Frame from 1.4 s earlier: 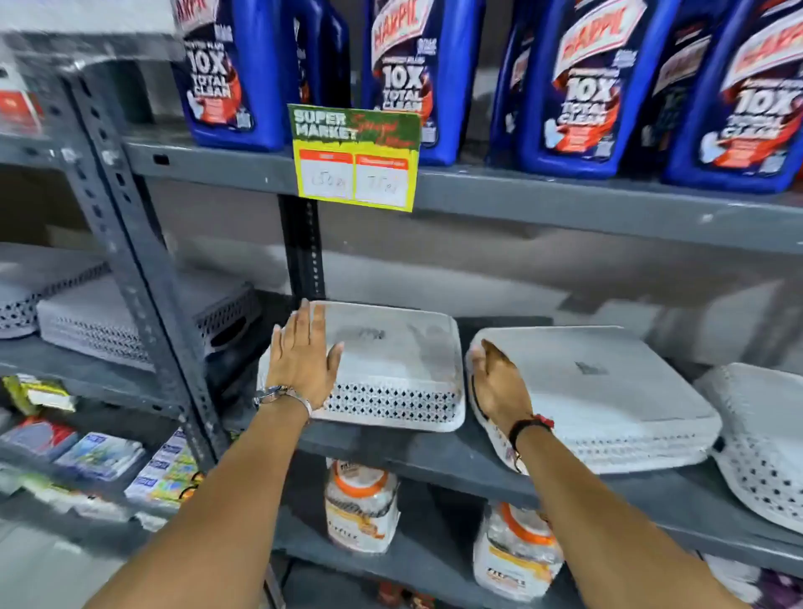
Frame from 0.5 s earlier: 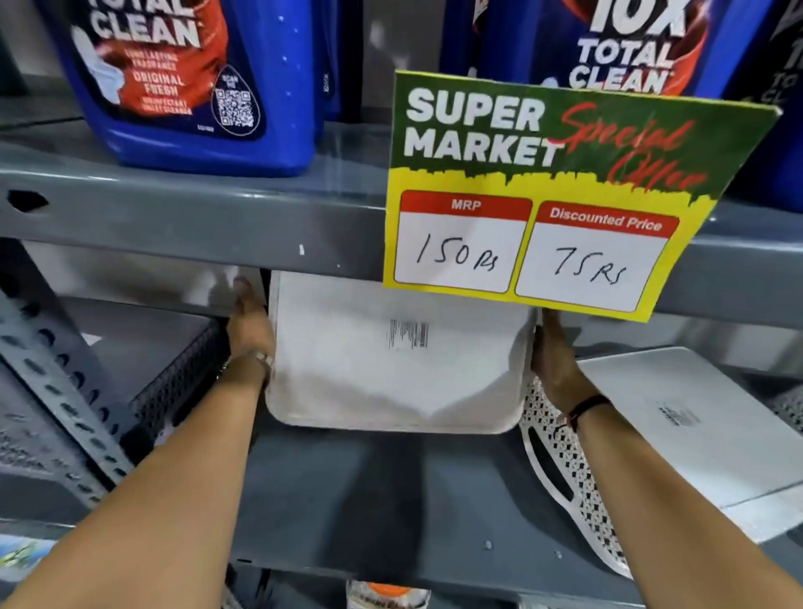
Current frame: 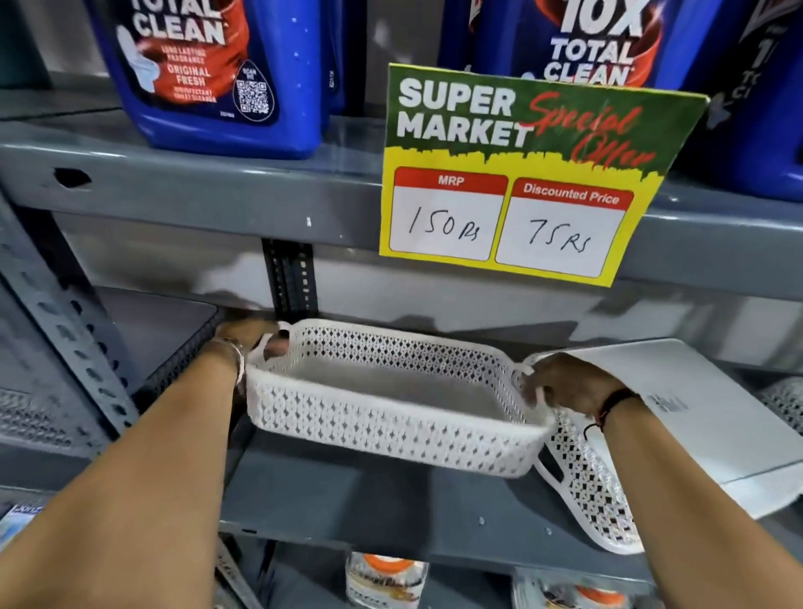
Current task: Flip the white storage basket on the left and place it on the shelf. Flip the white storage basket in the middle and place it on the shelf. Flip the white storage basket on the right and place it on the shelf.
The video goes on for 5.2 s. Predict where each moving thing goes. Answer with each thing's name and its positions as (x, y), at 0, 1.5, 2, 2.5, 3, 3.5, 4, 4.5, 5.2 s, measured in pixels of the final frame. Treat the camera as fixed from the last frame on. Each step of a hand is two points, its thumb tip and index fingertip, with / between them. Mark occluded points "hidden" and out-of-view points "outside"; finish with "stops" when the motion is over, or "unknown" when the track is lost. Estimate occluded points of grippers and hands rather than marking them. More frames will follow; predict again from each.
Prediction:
white perforated storage basket: (395, 396) (331, 424) stops
white perforated storage basket: (671, 439) (638, 443) (649, 443) (664, 447) (683, 452) (668, 465) (677, 471) (686, 472) (686, 472)
white perforated storage basket: (785, 402) (785, 402) (785, 402) (785, 402) (785, 402) (785, 402) (785, 402) (802, 486) (793, 472)
left hand: (273, 324)/(280, 331) (498, 318)/(464, 304) (567, 373)/(523, 384) unknown
right hand: (524, 389)/(528, 392) (703, 350)/(700, 370) (721, 369)/(701, 385) unknown

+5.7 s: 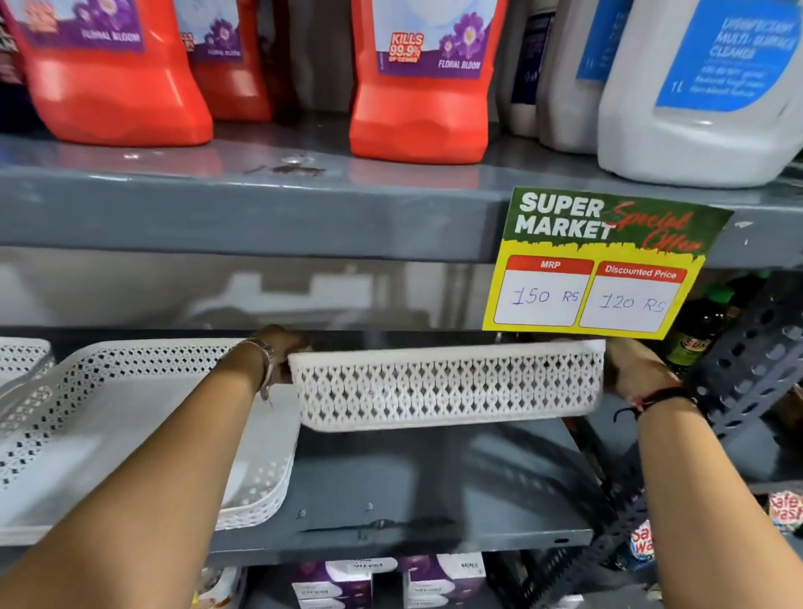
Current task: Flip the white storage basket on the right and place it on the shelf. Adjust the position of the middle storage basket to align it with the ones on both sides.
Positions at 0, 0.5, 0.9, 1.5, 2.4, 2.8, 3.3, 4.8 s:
white perforated storage basket: (19, 364) (19, 364) (19, 364) (19, 364) (19, 364) outside outside outside
white perforated storage basket: (138, 437) (138, 437) (138, 437) (138, 437) (162, 430) (182, 403) (181, 400) (165, 442)
white perforated storage basket: (447, 383) (446, 423) (450, 429) (484, 429) (484, 429) (466, 411) (451, 397) (404, 430)
left hand: (310, 347)/(316, 357) (316, 402)/(314, 401) (315, 395)/(310, 390) (123, 368)/(75, 350) (31, 386)/(40, 378) (57, 364)/(70, 352) (57, 366)/(72, 352) (22, 397)/(40, 377)
right hand: (573, 331)/(563, 339) (561, 394)/(572, 406) (567, 409)/(572, 429) (285, 387)/(333, 379) (305, 399)/(313, 355) (313, 376)/(317, 337) (313, 375)/(317, 340) (313, 407)/(319, 367)

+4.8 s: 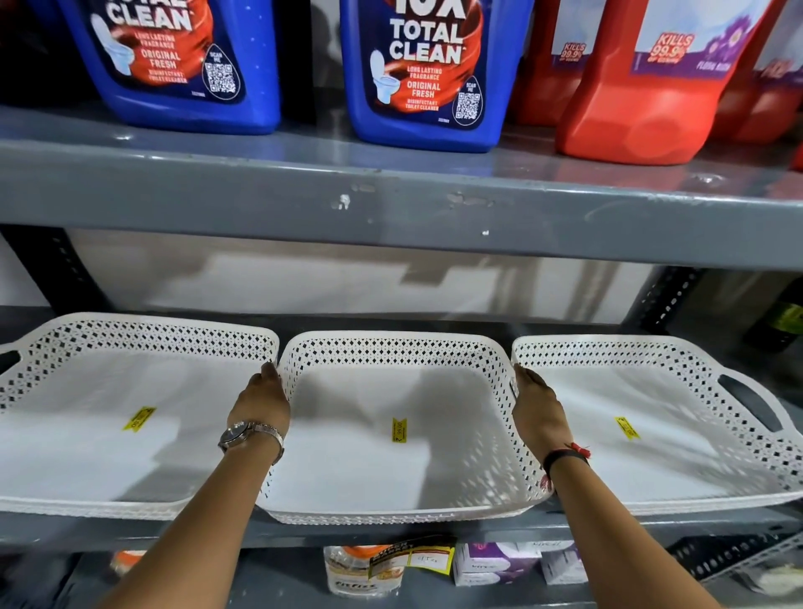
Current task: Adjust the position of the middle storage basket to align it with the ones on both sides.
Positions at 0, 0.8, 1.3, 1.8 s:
left hand: (268, 382)/(267, 362) (269, 373)/(264, 382) stops
right hand: (528, 398)/(517, 359) (522, 386)/(516, 360) (523, 389)/(516, 360) (516, 385)/(515, 358)

